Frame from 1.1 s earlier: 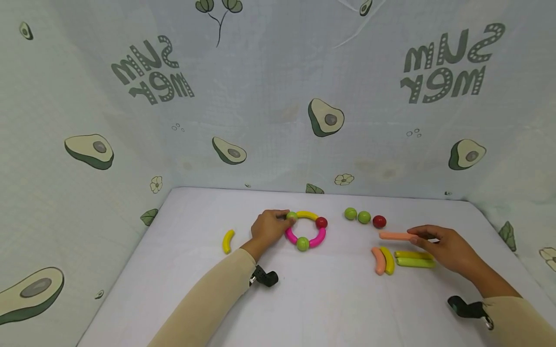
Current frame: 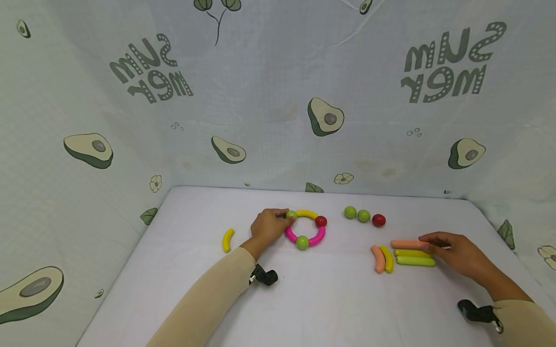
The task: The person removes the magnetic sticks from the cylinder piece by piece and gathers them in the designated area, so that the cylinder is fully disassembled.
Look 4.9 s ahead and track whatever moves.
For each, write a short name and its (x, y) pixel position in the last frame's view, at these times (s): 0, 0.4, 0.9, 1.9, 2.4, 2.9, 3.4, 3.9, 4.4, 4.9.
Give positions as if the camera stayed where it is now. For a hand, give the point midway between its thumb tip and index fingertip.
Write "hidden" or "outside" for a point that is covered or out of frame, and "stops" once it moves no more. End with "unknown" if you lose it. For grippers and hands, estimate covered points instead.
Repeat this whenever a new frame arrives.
left hand: (302, 216) (302, 216) (302, 216) (299, 223) (304, 240) (303, 241) (305, 239) (305, 239) (304, 240) (298, 234)
right hand: (434, 243) (434, 245) (426, 240) (356, 234) (337, 233) (321, 233) (303, 229) stops

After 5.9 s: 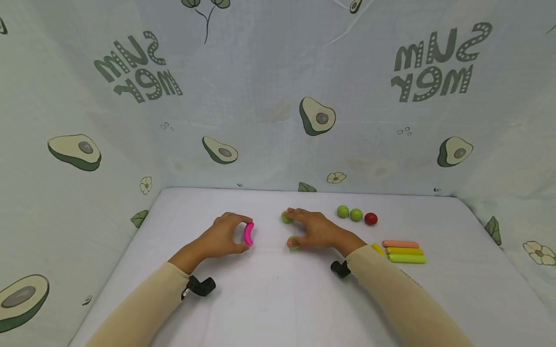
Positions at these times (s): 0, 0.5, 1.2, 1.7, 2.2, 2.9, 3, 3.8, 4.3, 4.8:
pink curved magnetic stick: (248, 234) (233, 234) (215, 234) (212, 238) stops
green magnetic ball: (293, 244) (293, 244) (294, 244) (294, 244) (294, 243) (288, 243) (288, 243) (282, 246) stops
left hand: (260, 236) (245, 237) (226, 237) (222, 241) (224, 245) (235, 236) (240, 237) (275, 253) (291, 250) (290, 249)

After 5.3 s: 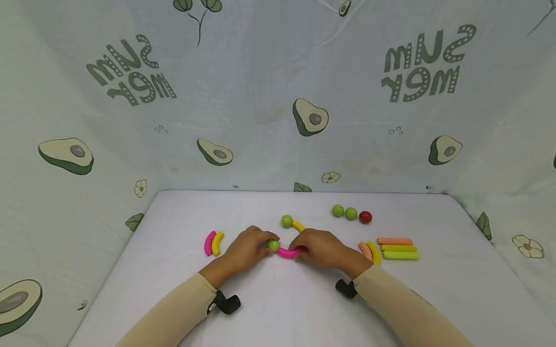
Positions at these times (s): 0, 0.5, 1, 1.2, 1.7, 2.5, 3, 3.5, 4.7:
green magnetic ball: (273, 245) (270, 242) (265, 230) (261, 222) (252, 210) (239, 200) stops
left hand: (285, 248) (282, 245) (276, 233) (271, 225) (262, 211) (248, 201) (246, 200) (245, 202) (250, 198)

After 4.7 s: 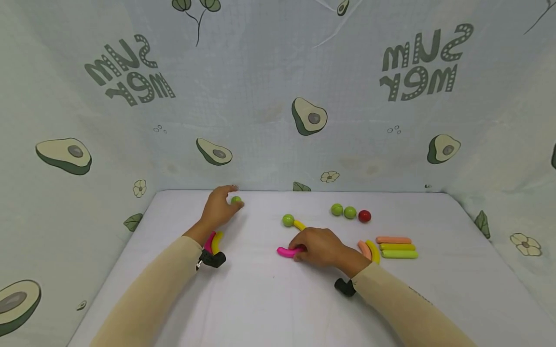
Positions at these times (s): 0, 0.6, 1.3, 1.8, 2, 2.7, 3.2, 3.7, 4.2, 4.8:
pink curved magnetic stick: (288, 254) (289, 253) (284, 245) (283, 241) (282, 242) (282, 241) (280, 241) (275, 238) (265, 235) (248, 233)
yellow curved magnetic stick: (301, 226) (301, 226) (310, 229) (307, 243) (305, 248) stops
green magnetic ball: (288, 221) (289, 220) (304, 221) (313, 228) stops
left hand: (249, 197) (273, 229) (284, 249) (293, 246) (296, 246) (297, 248) (295, 249) (289, 241) (279, 237) (261, 235)

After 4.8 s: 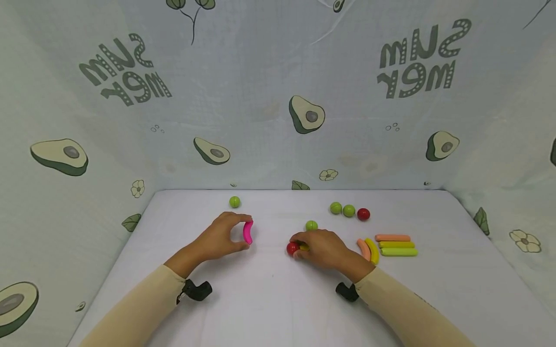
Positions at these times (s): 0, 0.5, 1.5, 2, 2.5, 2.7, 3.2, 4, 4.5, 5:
pink curved magnetic stick: (247, 232) (233, 233) (212, 235) (203, 237) (198, 239) (197, 241) (200, 243) stops
left hand: (259, 235) (246, 236) (223, 239) (214, 241) (210, 243) (209, 244) (210, 246) (225, 237) (264, 254) (284, 257)
right hand: (303, 252) (304, 252) (303, 252) (303, 252) (304, 252) (304, 252) (304, 252) (303, 252) (304, 251) (315, 251)

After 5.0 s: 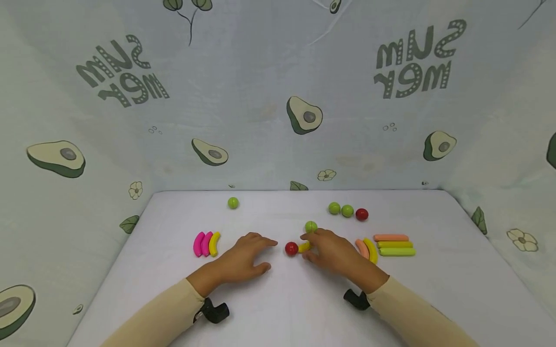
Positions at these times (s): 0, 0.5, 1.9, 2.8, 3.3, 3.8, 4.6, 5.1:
red magnetic ball: (291, 249) (291, 249) (287, 249) (263, 230) (244, 218) (229, 211) (217, 206) (217, 204)
left hand: (283, 257) (297, 253) (298, 252) (274, 231) (253, 220) (237, 212) (224, 208) (226, 206)

